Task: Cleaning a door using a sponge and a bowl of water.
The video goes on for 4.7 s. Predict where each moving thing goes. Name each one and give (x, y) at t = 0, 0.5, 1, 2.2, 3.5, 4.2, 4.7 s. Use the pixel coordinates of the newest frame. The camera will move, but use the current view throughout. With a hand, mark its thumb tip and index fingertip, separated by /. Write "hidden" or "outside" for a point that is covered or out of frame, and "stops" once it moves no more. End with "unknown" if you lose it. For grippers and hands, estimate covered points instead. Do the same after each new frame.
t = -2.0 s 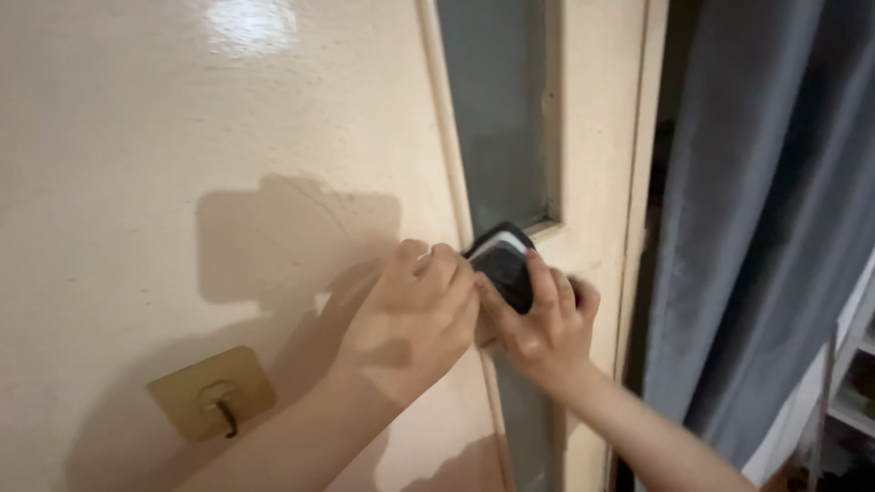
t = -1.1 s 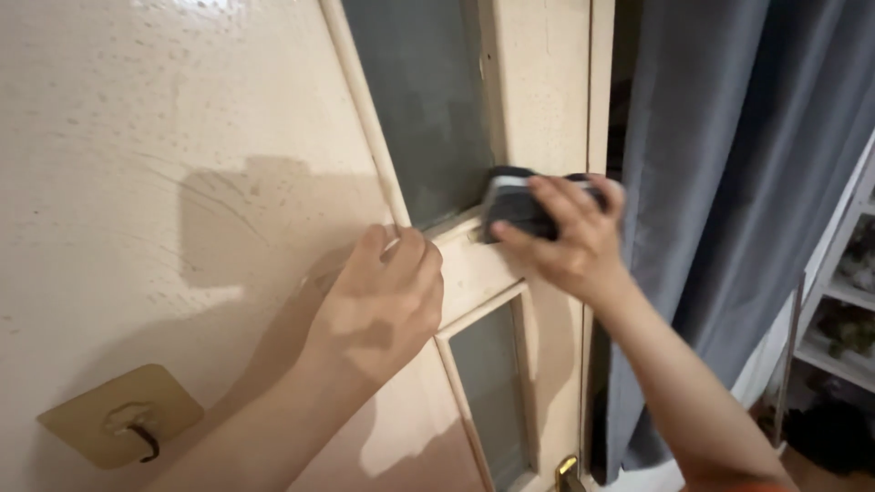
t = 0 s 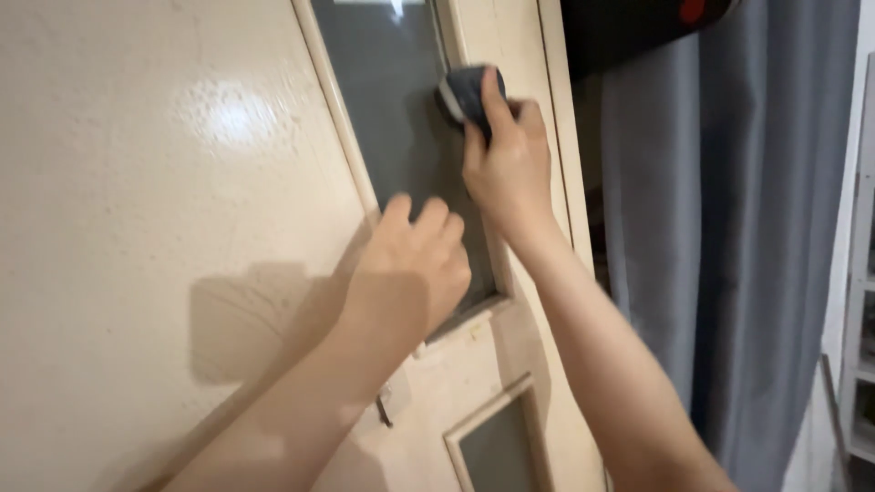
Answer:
black sponge scrubber: (473, 98) outside outside outside (397, 196) (397, 81) (405, 125)
left hand: (444, 264)/(438, 261) (371, 90)/(367, 103) (315, 54)/(314, 60) (315, 68)/(312, 72) (306, 158)/(300, 140) (311, 145)/(311, 138) (316, 141)/(317, 130)
right hand: (474, 126)/(487, 70) outside outside outside (402, 238)/(383, 197) (389, 81)/(391, 46) unknown

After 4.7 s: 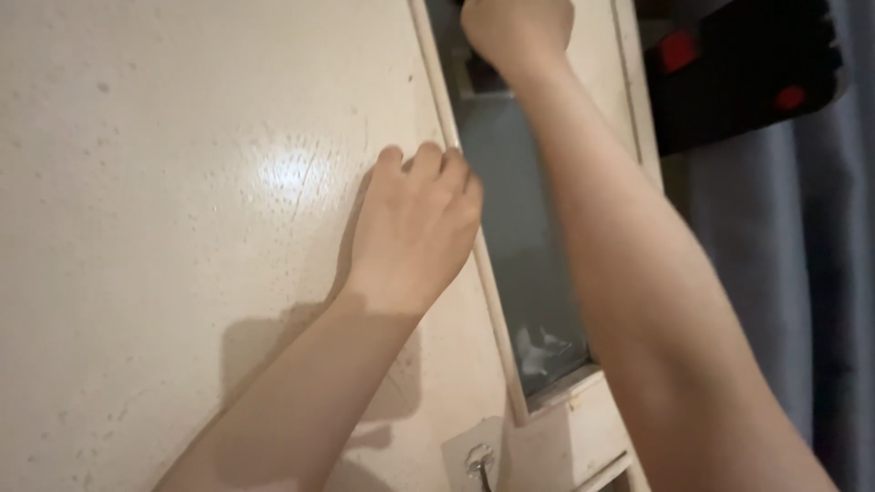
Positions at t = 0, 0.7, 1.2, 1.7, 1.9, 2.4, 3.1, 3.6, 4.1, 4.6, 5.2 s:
black sponge scrubber: (543, 187) (540, 240) (581, 332) (541, 305) (544, 340) (545, 369) (568, 355) (576, 348) (635, 438) outside outside
left hand: (453, 204)/(452, 190) (450, 213)/(447, 185) (482, 262)/(476, 250) (481, 320)/(480, 279) (478, 326)/(479, 285) (483, 338)/(478, 296) (494, 353)/(491, 313) (497, 352)/(500, 312) (501, 394)/(517, 337) outside outside

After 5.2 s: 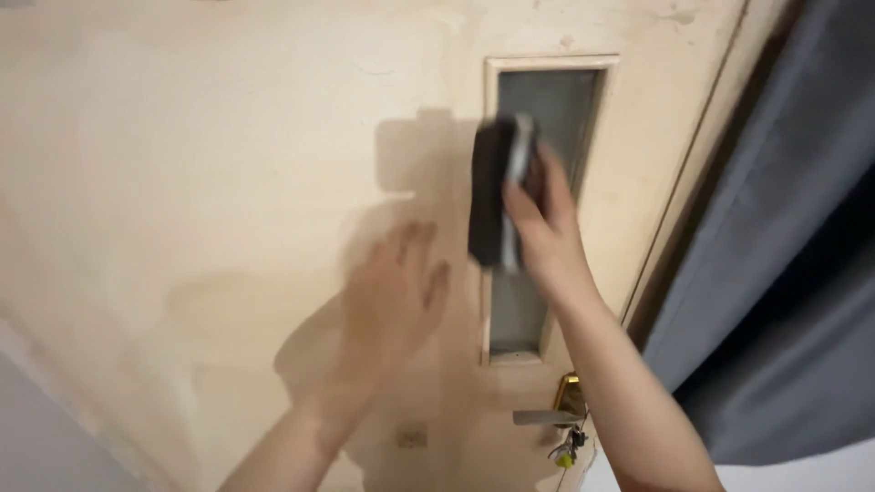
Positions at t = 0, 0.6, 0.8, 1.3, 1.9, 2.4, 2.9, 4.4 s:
black sponge scrubber: (502, 193) (425, 230) (441, 135) (97, 153) outside (7, 240) outside outside
left hand: (442, 275)/(432, 230) (316, 239)/(311, 199) (270, 242)/(261, 199) (75, 234)/(62, 213) outside outside outside outside
right hand: (511, 191)/(527, 145) (413, 240)/(436, 203) (413, 148)/(448, 118) (136, 166)/(111, 130) (16, 210)/outside (16, 259)/outside (24, 240)/(9, 218) outside

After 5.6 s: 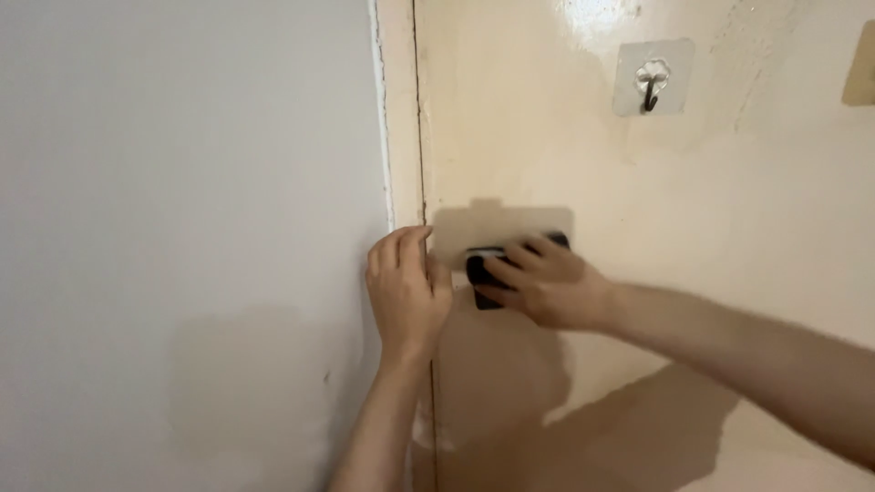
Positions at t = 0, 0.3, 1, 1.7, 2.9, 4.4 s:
black sponge scrubber: (509, 271) (496, 26) (508, 244) (497, 9) (487, 221) (505, 369)
left hand: (430, 260)/(426, 233) (438, 261)/(436, 234) (441, 252)/(421, 213) (446, 270)/(412, 213) (436, 286)/(401, 225) (444, 347)/(403, 291)
right hand: (507, 273)/(478, 244) (483, 80)/(464, 66) (489, 253)/(477, 237) (505, 39)/(484, 33) (473, 234)/(466, 204) (502, 393)/(491, 366)

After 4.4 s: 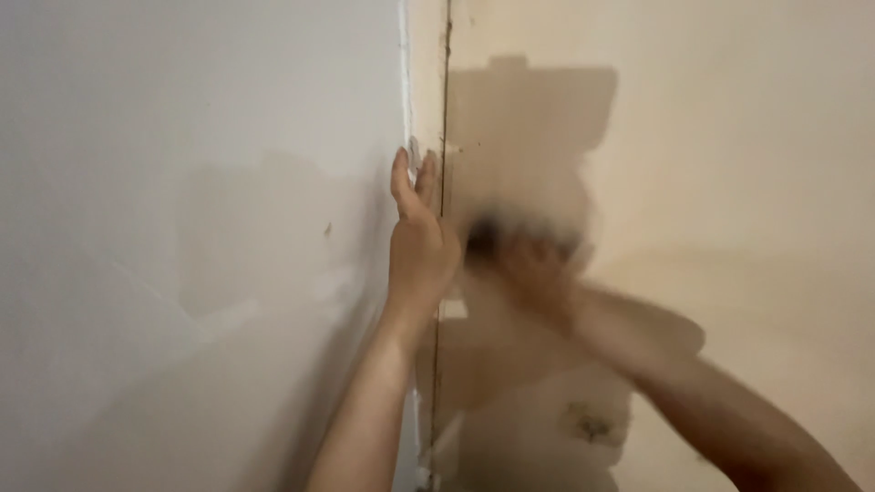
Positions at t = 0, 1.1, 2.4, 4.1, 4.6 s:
black sponge scrubber: (509, 241) (525, 392) hidden hidden (523, 321)
left hand: (444, 213)/(396, 146) (446, 254)/(424, 183) (472, 116)/(455, 83) (480, 183)/(469, 153) (483, 239)/(476, 217)
right hand: (503, 263)/(495, 236) (527, 410)/(501, 396) outside unknown

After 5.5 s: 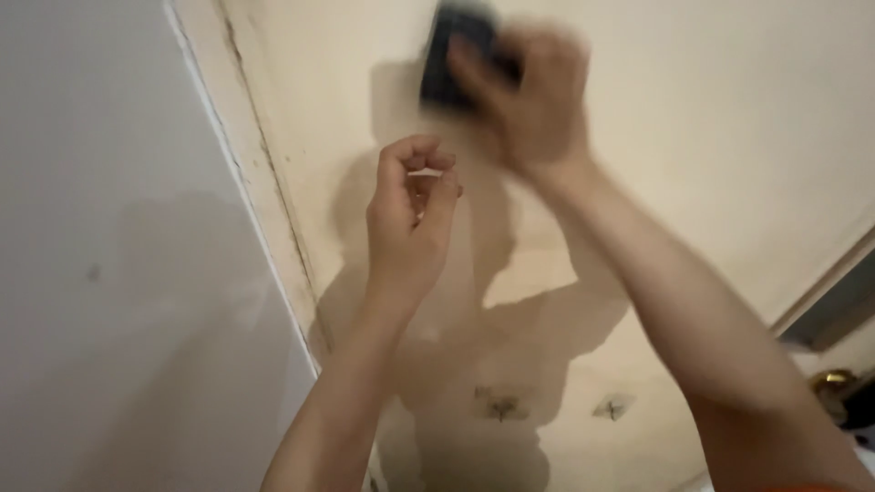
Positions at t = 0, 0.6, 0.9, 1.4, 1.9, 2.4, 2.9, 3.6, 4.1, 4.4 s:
black sponge scrubber: (465, 61) (499, 380) (513, 307) (546, 137) (537, 327) (636, 237) (606, 304) (576, 373) (623, 400) (674, 359)
left hand: (450, 178)/(436, 146) (462, 261)/(453, 235) (485, 249)/(489, 204) (466, 224)/(476, 187) (482, 250)/(496, 218) (535, 237)/(550, 208) (545, 224)/(557, 193) (523, 266)/(548, 238) (627, 400)/(651, 326) (626, 375)/(665, 310)
right hand: (479, 106)/(461, 66) (510, 371)/(487, 359) (607, 229)/(575, 195) (569, 181)/(557, 127) (541, 341)/(522, 326) (640, 260)/(630, 224) unknown

